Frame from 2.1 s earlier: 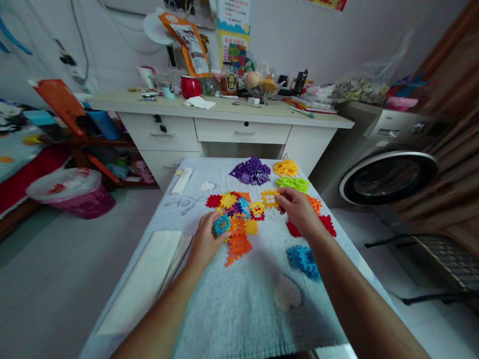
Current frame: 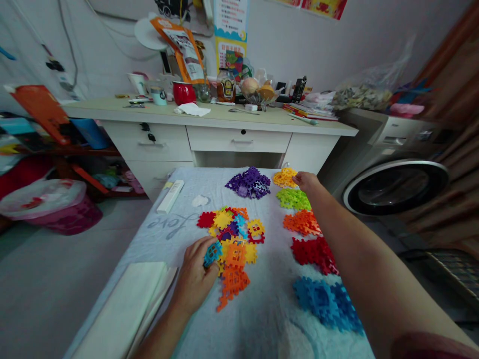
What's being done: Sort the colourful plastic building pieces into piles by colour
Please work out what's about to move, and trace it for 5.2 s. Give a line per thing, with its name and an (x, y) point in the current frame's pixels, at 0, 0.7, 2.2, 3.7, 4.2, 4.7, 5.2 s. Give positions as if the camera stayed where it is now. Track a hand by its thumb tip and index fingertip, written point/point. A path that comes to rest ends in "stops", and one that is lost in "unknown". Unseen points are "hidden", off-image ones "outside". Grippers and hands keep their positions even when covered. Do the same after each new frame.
yellow open frame piece: (256, 228) (255, 228) (261, 231) (303, 175) (299, 176) (296, 177) (293, 178)
right hand: (290, 172)/(296, 171) (260, 232)/(253, 229) (269, 229)/(263, 227) (305, 178)/(309, 176) unknown

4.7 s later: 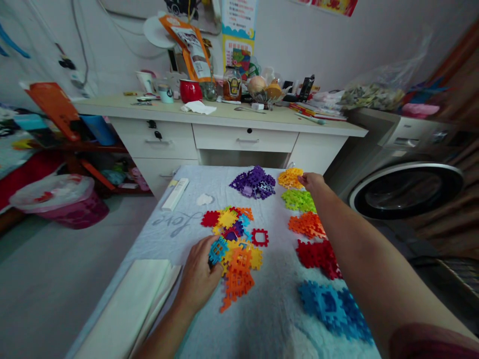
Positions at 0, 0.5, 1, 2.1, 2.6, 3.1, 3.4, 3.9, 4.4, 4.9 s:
yellow round gear piece: (228, 217) (228, 217) (228, 217) (255, 191) (276, 184) (294, 177) hidden hidden hidden hidden
small orange toothed piece: (247, 213) (247, 213) (247, 213) (247, 213) (247, 213) (247, 213) (247, 213) (247, 213) (252, 214) (319, 206)

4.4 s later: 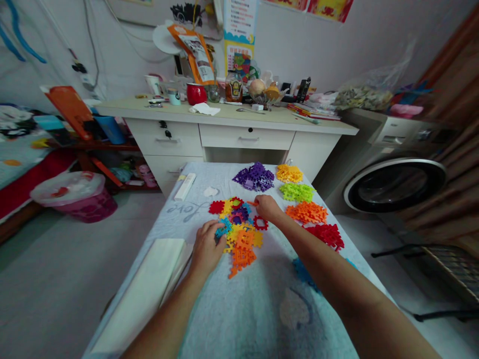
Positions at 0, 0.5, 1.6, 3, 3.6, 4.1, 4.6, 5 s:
small orange toothed piece: (253, 203) (312, 196) (307, 208) hidden hidden hidden hidden hidden
red square frame piece: (260, 222) (260, 222) (260, 222) (270, 222) (331, 232) (311, 230) (322, 234) hidden
right hand: (259, 206)/(254, 205) (314, 201)/(311, 198) (306, 208)/(301, 206) (278, 224)/(273, 227) (338, 231)/(338, 231) (307, 231)/(303, 227) (328, 239)/(318, 234) (331, 242)/(319, 240)

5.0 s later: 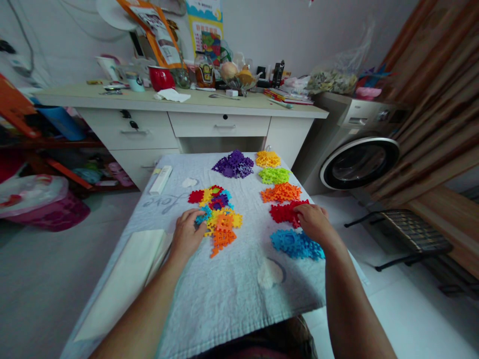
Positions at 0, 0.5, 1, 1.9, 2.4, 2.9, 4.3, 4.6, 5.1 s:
orange square lattice piece: (224, 223) (224, 223) (224, 223) (225, 225) (282, 190) (293, 190) (280, 193) hidden hidden
right hand: (301, 214)/(292, 214) (300, 214)/(292, 215) (296, 209)/(289, 210) (231, 231)/(226, 216) (279, 194)/(278, 185) (293, 191)/(293, 186) (285, 189)/(279, 187) (283, 195)/(279, 193) (277, 190)/(275, 189)

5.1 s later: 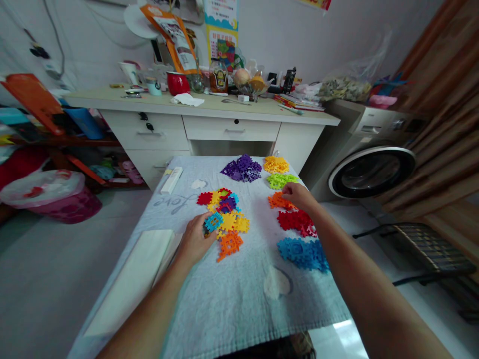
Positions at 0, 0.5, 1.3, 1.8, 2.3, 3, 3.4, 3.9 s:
solid yellow square piece: (243, 225) (243, 225) (243, 225) (243, 225) (243, 225) (239, 225) (238, 218) (243, 215)
right hand: (286, 196)/(284, 195) (284, 195)/(281, 195) (288, 186)/(287, 184) (276, 202)/(276, 196) (274, 198)/(274, 192) (238, 233)/(236, 215) (239, 222)/(236, 218) (248, 216)/(245, 215)

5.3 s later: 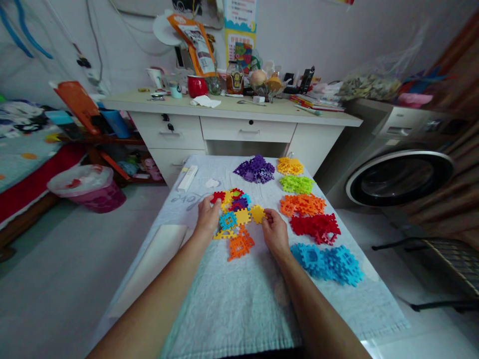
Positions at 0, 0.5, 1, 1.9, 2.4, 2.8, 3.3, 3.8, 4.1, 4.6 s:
solid yellow square piece: (257, 213) (289, 172) (297, 165) (290, 165) hidden hidden hidden hidden hidden hidden
red toothed frame piece: (236, 193) (236, 193) (236, 193) (236, 193) (236, 193) (236, 191) (295, 195) (324, 217) (326, 221) (320, 221)
right hand: (265, 219)/(262, 211) (295, 174)/(297, 170) (298, 165)/(302, 163) (296, 162)/(297, 159) (248, 194)/(244, 193) (240, 194)/(239, 190) (300, 194)/(298, 193) (329, 217)/(326, 217) (333, 221)/(327, 221) (323, 215)/(318, 215)

